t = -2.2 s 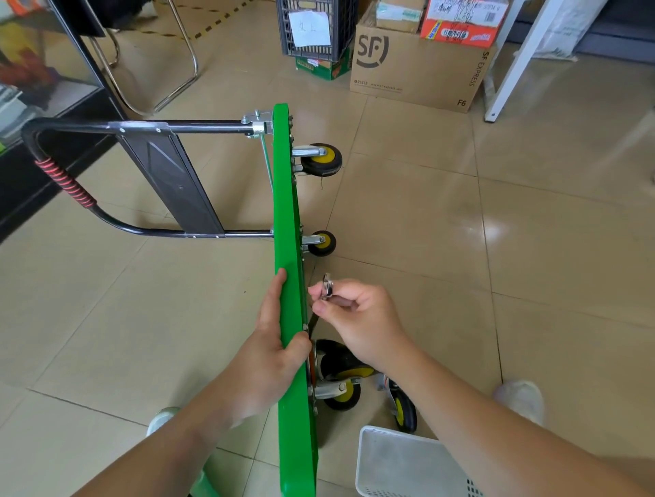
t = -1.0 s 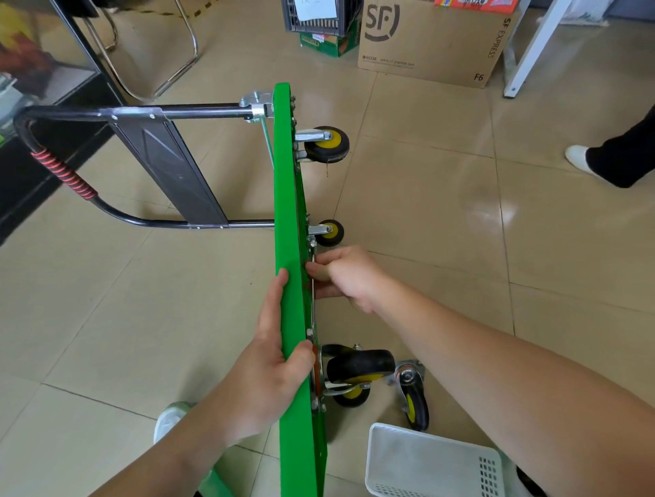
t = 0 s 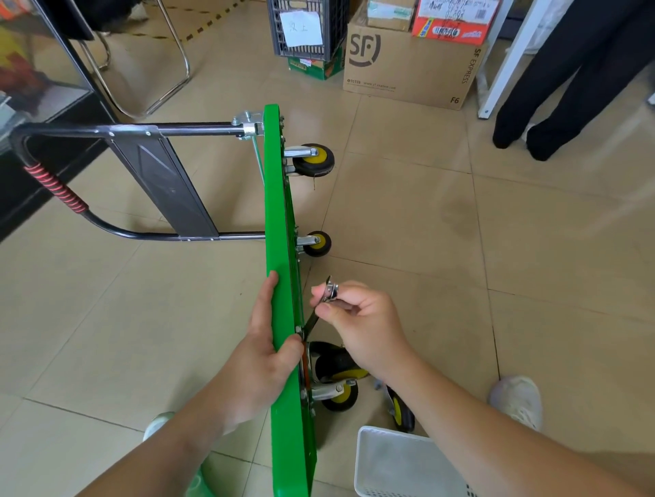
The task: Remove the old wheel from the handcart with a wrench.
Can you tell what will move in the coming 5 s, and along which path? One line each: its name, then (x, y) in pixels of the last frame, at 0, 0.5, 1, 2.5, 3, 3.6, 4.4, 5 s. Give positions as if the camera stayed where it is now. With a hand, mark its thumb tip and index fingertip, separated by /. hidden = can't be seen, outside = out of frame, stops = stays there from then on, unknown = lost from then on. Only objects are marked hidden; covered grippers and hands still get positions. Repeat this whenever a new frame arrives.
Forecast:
silver wrench: (320, 306) (316, 280) (301, 290) (304, 284) (301, 284) (323, 297) (300, 285) (300, 288)
right hand: (318, 307)/(311, 291) (316, 259)/(312, 251) (292, 271)/(293, 270) (296, 262)/(300, 262) (293, 272)/(286, 266) (324, 293)/(319, 277) (293, 262)/(292, 262) (294, 266)/(290, 266)

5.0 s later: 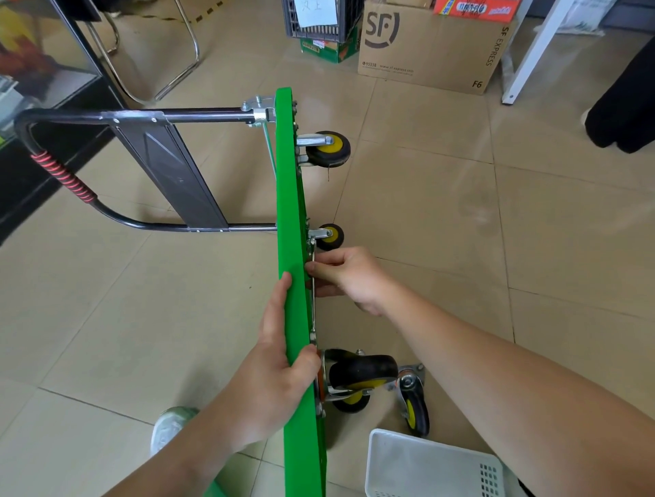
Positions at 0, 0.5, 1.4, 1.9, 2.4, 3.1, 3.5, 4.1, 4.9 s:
silver wrench: (313, 289) (314, 293) (335, 285) (319, 287) (316, 290) (335, 298) (322, 284) (315, 291) (329, 290)
right hand: (307, 266)/(302, 265) (305, 276)/(303, 276) (335, 271)/(334, 254) (313, 263)/(312, 258) (309, 274)/(305, 272) (334, 295)/(332, 273) (317, 264)/(315, 256) (307, 268)/(304, 264) (323, 287)/(321, 263)

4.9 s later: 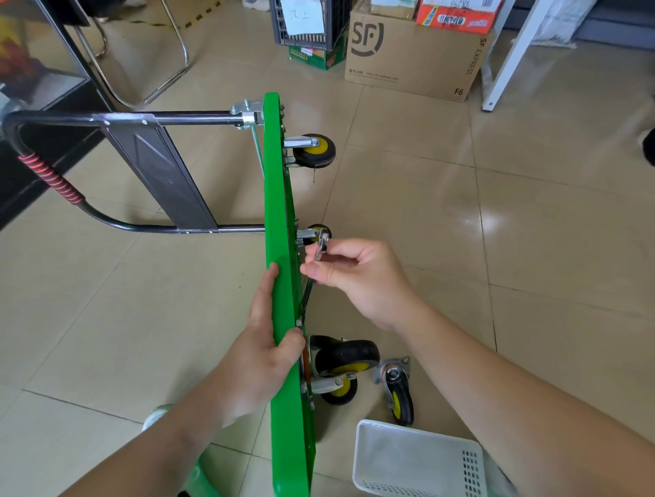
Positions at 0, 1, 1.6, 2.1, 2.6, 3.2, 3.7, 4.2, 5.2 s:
silver wrench: (312, 277) (363, 387) (315, 326) (298, 324) (300, 352) (302, 358) (307, 369) (313, 487) (308, 340)
left hand: (295, 326)/(275, 259) (297, 323)/(275, 259) (289, 323)/(275, 260) (293, 324)/(276, 259) (295, 321)/(275, 262) (313, 315)/(273, 261) (294, 321)/(275, 261) (293, 310)/(270, 260) (285, 347)/(270, 292)
right hand: (307, 274)/(305, 252) (362, 383)/(357, 356) (310, 305)/(306, 291) (288, 304)/(281, 295) (288, 366)/(278, 359) (284, 367)/(266, 368) (288, 380)/(273, 381) (312, 480)/(282, 474) (296, 323)/(294, 307)

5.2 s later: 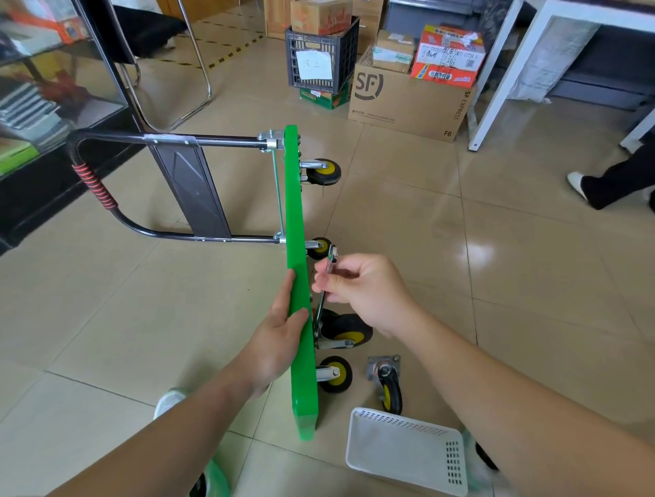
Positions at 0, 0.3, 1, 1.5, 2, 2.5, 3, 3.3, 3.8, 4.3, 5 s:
silver wrench: (323, 292) (319, 297) (333, 359) (341, 301) (318, 291) (318, 295) (317, 304) (336, 360) (340, 288) (319, 290) (329, 373)
right hand: (315, 279)/(315, 268) (309, 284)/(307, 274) (316, 368)/(314, 347) (336, 294)/(335, 280) (310, 274)/(306, 266) (307, 281)/(306, 273) (305, 312)/(302, 300) (331, 360)/(320, 352) (336, 277)/(336, 265) (309, 274)/(308, 264) (326, 374)/(313, 366)

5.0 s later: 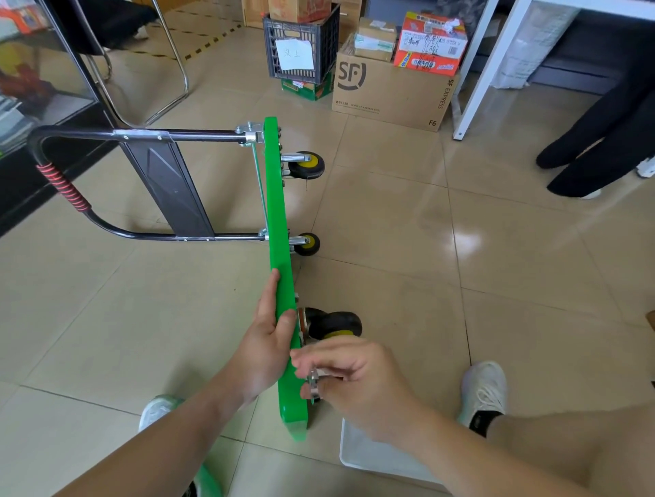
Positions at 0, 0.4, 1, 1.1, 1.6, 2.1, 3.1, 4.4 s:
silver wrench: (313, 379) (325, 307) (302, 283) (299, 283) (297, 288) (297, 296) (334, 326) (301, 286)
right hand: (310, 380)/(296, 373) (321, 307)/(315, 293) (293, 261)/(290, 253) (287, 262)/(285, 254) (283, 271)/(282, 262) (282, 278)/(280, 269) (327, 329)/(325, 315) (290, 263)/(286, 256)

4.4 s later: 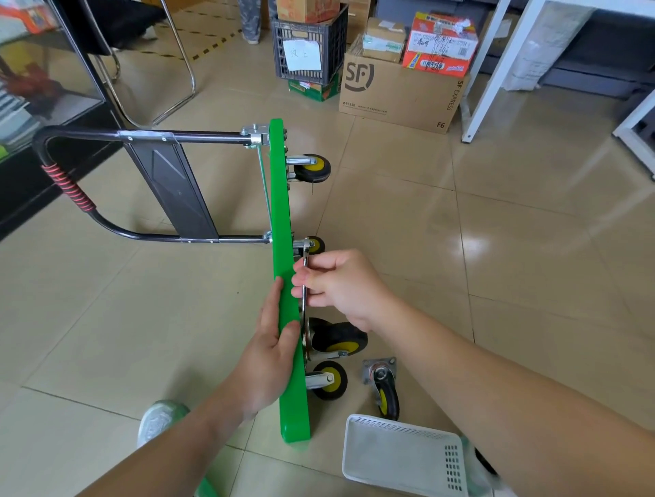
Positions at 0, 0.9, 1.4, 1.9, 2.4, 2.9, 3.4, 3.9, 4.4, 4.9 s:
silver wrench: (305, 298) (316, 418) (335, 312) (308, 292) (306, 307) (318, 405) (336, 312) (311, 292) (311, 308) (315, 405)
right hand: (294, 273)/(290, 266) (326, 405)/(303, 407) (332, 297)/(328, 286) (299, 272)/(296, 265) (295, 299)/(290, 293) (327, 394)/(303, 393) (336, 302)/(330, 294) (302, 273)/(300, 270) (301, 296)/(298, 293) (321, 390)/(302, 391)

